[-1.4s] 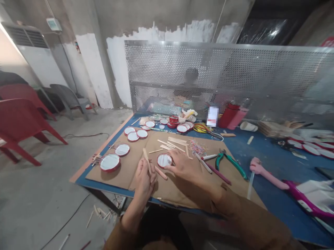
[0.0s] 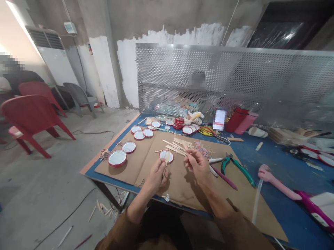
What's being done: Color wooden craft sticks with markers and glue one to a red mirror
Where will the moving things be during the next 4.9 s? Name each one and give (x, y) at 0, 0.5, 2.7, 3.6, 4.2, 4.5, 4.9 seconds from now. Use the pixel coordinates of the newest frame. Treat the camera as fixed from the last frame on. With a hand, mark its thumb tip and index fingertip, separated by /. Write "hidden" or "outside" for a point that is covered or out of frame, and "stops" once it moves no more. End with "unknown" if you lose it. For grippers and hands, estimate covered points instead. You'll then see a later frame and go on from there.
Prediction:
wooden craft stick: (166, 163) (171, 169) (157, 163) (172, 179) stops
peach marker: (190, 158) (194, 169) hidden (199, 182) (190, 185) stops
left hand: (169, 160)/(167, 164) (177, 168)/(174, 173) (159, 162)/(160, 168) (174, 174)/(172, 181) stops
right hand: (187, 154)/(186, 151) (187, 161)/(190, 167) unknown

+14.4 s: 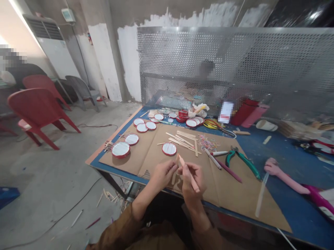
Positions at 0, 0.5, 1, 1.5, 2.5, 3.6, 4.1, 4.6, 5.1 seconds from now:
peach marker: (189, 174) (190, 176) (191, 175) (195, 166) (179, 156) (178, 153) (180, 155) (206, 163) (196, 176)
right hand: (184, 167)/(185, 166) (185, 167)/(185, 167) (187, 168)/(187, 168) (188, 164)/(192, 155) unknown

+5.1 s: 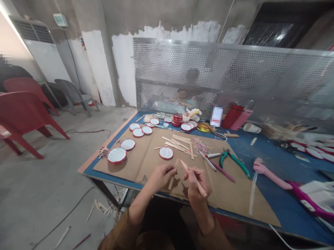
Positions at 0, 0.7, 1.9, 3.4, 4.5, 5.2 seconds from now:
wooden craft stick: (173, 175) (173, 176) (173, 176) (171, 170) (175, 171) (176, 168)
peach marker: (194, 178) (191, 177) (192, 179) (216, 168) (225, 163) (225, 163)
white marker with red end: (214, 156) (214, 156) (214, 156) (214, 156) (205, 156) (191, 178)
right hand: (191, 171)/(187, 173) (188, 171)/(185, 173) (189, 171)/(186, 172) (217, 165)/(212, 161) (202, 156)/(200, 153) (185, 171)/(184, 170)

